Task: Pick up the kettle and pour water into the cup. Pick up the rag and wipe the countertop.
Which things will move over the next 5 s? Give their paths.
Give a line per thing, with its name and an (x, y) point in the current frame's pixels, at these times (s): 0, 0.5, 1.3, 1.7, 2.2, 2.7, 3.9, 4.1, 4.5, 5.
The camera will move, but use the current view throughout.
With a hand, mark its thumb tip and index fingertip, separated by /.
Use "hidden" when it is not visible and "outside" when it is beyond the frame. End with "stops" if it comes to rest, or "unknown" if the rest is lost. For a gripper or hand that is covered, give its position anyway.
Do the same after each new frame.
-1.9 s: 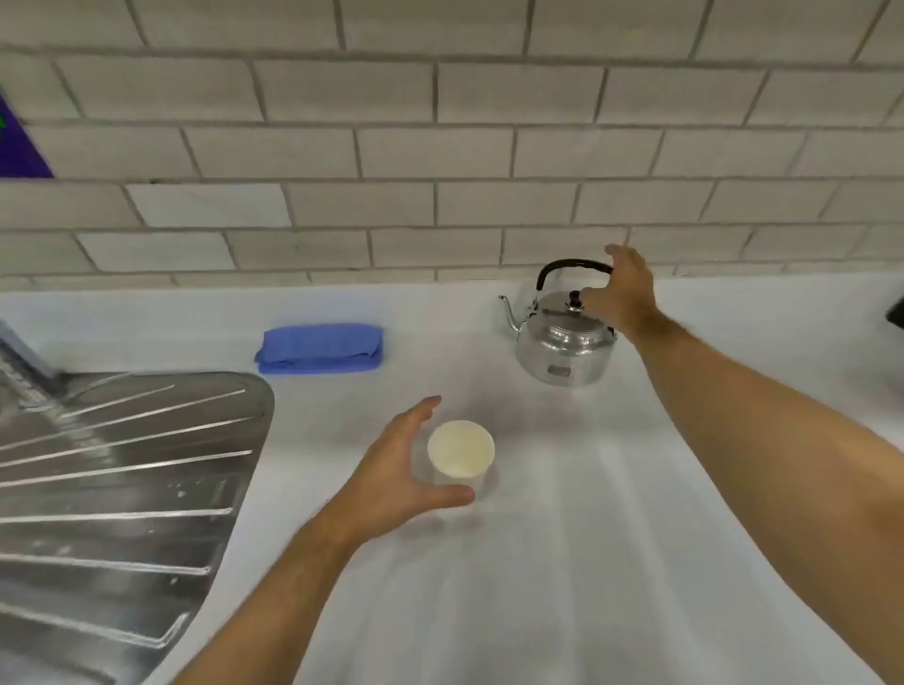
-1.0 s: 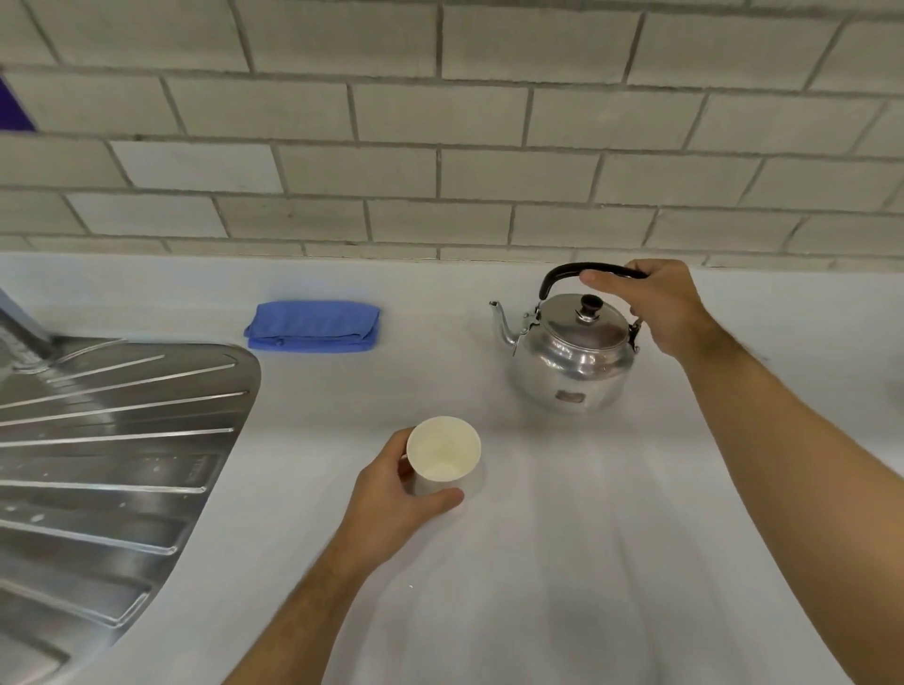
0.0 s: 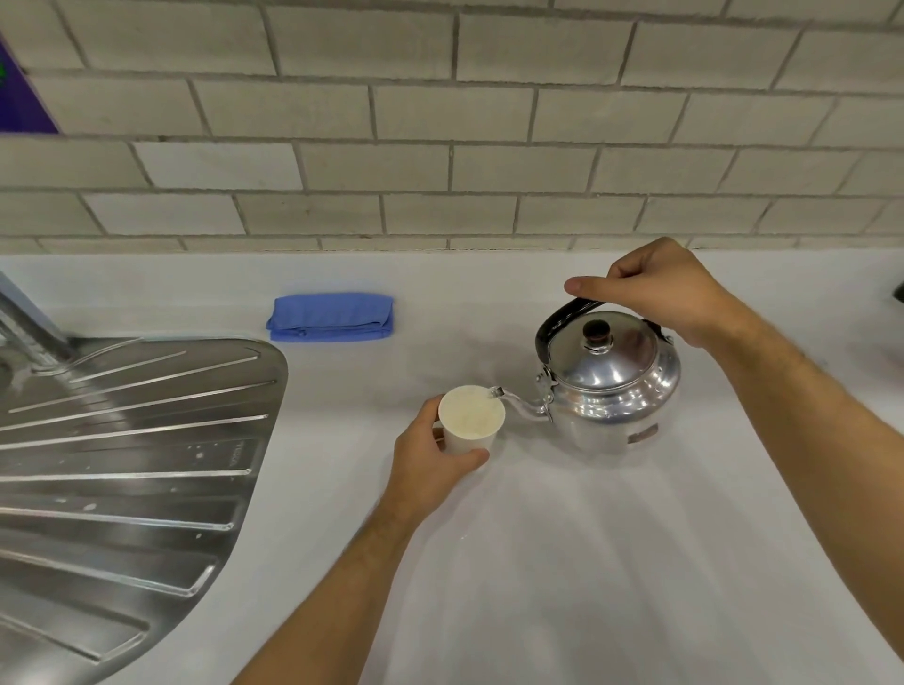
silver kettle with black handle: (610, 384) (618, 381) (627, 373) (629, 371) (629, 370) (609, 392) (579, 311) stops
left hand: (490, 456)/(461, 399) (488, 457)/(462, 400) (485, 457)/(459, 399) (487, 457)/(458, 398) (485, 457)/(458, 399) (488, 452)/(458, 395) (468, 463)/(459, 398) (405, 442)/(414, 400) (327, 353)/(332, 340) (328, 347)/(326, 318)
right hand: (570, 284)/(649, 297) (562, 287)/(635, 301) (558, 284)/(625, 301) (557, 284)/(626, 294) (558, 284)/(625, 293) (585, 284)/(655, 297) (597, 224)/(610, 253) (607, 227)/(617, 220) (451, 264)/(447, 257) (379, 312)/(393, 311)

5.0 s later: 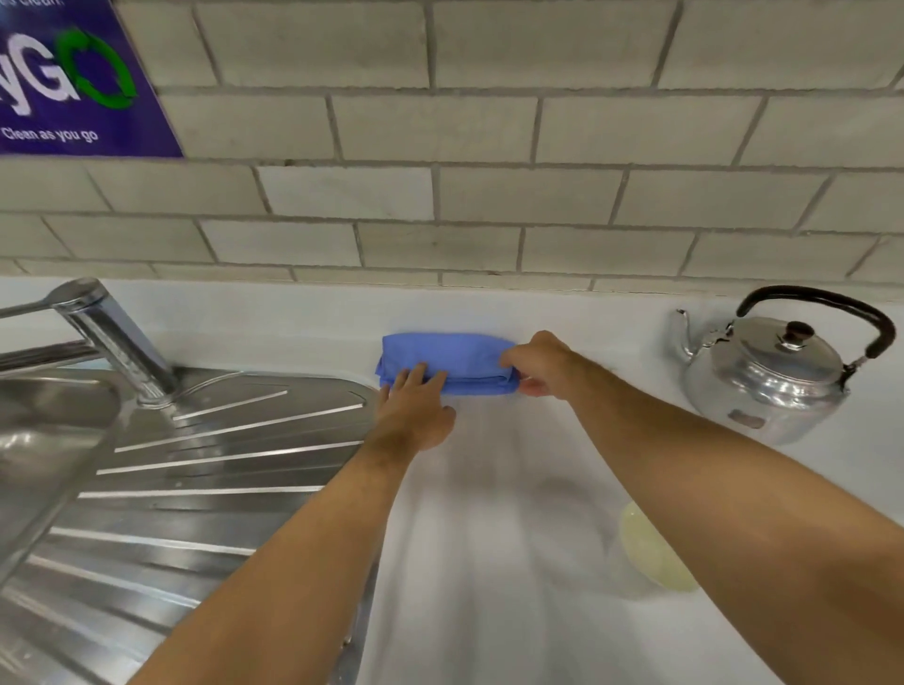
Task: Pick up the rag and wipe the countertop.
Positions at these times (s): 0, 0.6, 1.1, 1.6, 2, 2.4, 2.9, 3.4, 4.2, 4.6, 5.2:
blue folded rag: (449, 360) (455, 335) (600, 496) outside outside outside outside (823, 674) (803, 675) (835, 529) outside
left hand: (445, 404)/(441, 366) (422, 363)/(414, 318) (569, 509)/(564, 452) outside outside outside outside/(583, 675) outside/(582, 661) outside/(569, 633) stops
right hand: (505, 366)/(518, 362) (480, 329)/(474, 320) (702, 439)/(689, 359) outside outside outside (879, 562)/(898, 525) (778, 655)/(742, 585) (765, 668)/(719, 596) (800, 507)/(794, 466) outside

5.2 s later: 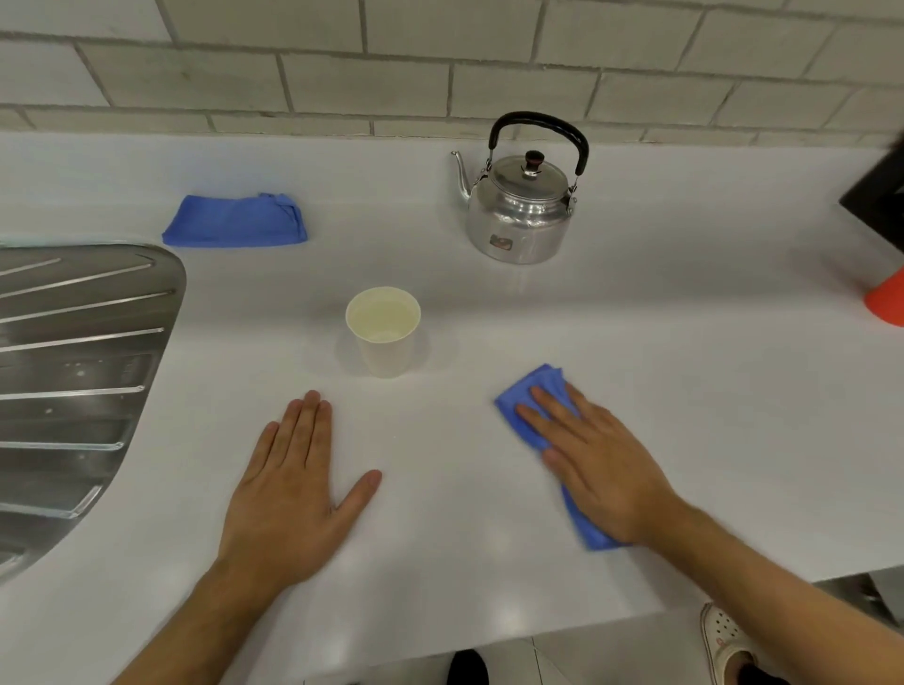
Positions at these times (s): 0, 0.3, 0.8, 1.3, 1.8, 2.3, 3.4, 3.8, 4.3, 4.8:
blue folded rag: (561, 452) (589, 321) (550, 429) (301, 519) (225, 530) (248, 347) (320, 308) (322, 369) (335, 469) (454, 473)
left hand: (368, 470)/(317, 398) (369, 469)/(319, 397) (367, 468)/(318, 398) (227, 510)/(219, 446) (286, 509)/(246, 445) (293, 343)/(262, 302) (340, 308)/(348, 268) (349, 368)/(351, 322) (379, 460)/(366, 398) (454, 424)/(474, 428)
right hand: (548, 449)/(527, 408) (570, 305)/(572, 281) (529, 424)/(517, 383) (243, 518)/(268, 447) (372, 461)/(372, 416) (426, 425)/(469, 379) (425, 421)/(465, 378) (426, 421)/(466, 374) (433, 417)/(466, 375) (474, 413)/(452, 418)

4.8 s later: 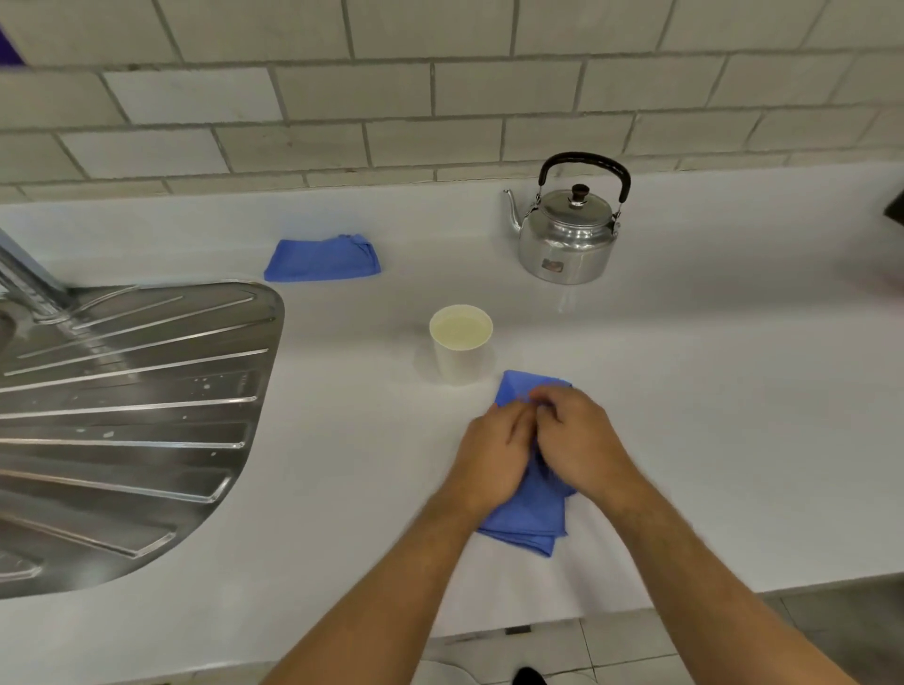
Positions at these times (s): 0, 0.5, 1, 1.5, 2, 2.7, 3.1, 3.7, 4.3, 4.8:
blue folded rag: (531, 465) (543, 376) (479, 312) (449, 285) (451, 277) (525, 338) (547, 391) (457, 469) (346, 366) (357, 478)
left hand: (529, 419)/(546, 425) (392, 375)/(382, 339) (392, 373)/(380, 336) (394, 369)/(381, 331) (395, 369)/(383, 333) (394, 371)/(381, 336) (393, 373)/(380, 339) (358, 410)/(378, 374) (253, 460)/(273, 415) (291, 463)/(279, 460)
right hand: (546, 410)/(526, 416) (509, 360)/(506, 330) (463, 320)/(437, 307) (428, 289)/(406, 276) (431, 280)/(409, 266) (497, 352)/(471, 338) (513, 382)/(494, 353) (396, 467)/(414, 417) (304, 380)/(295, 353) (336, 499)/(306, 480)

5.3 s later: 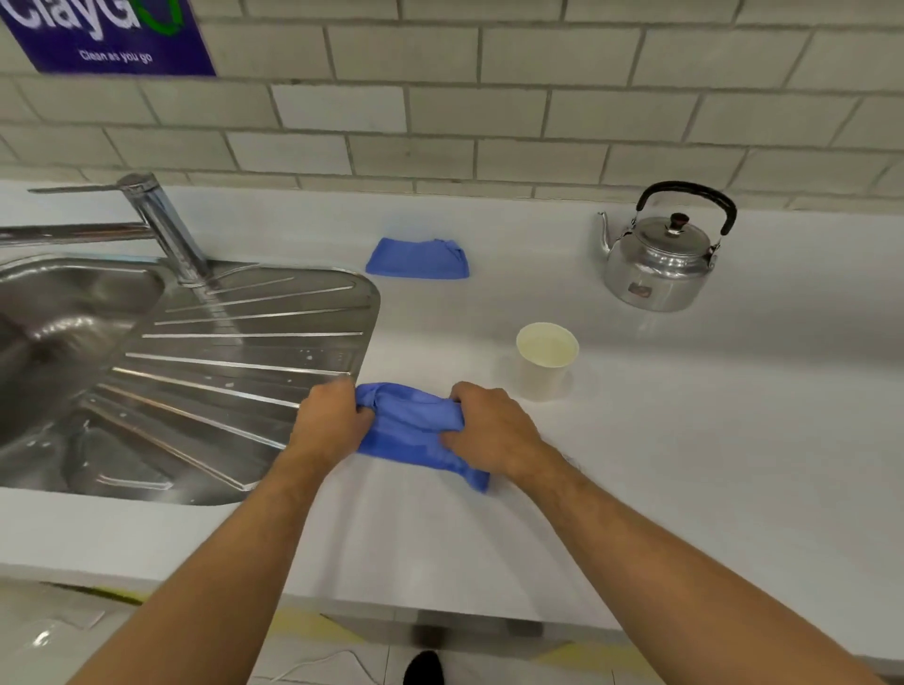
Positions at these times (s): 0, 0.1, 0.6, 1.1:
blue folded rag: (418, 428) (407, 396) (421, 245) (415, 252)
left hand: (359, 406)/(347, 406) (354, 380)/(344, 380) (351, 246)/(376, 242) (366, 263)/(386, 260)
right hand: (447, 437)/(454, 418) (452, 402)/(443, 378) (457, 248)/(471, 227) (464, 259)/(448, 254)

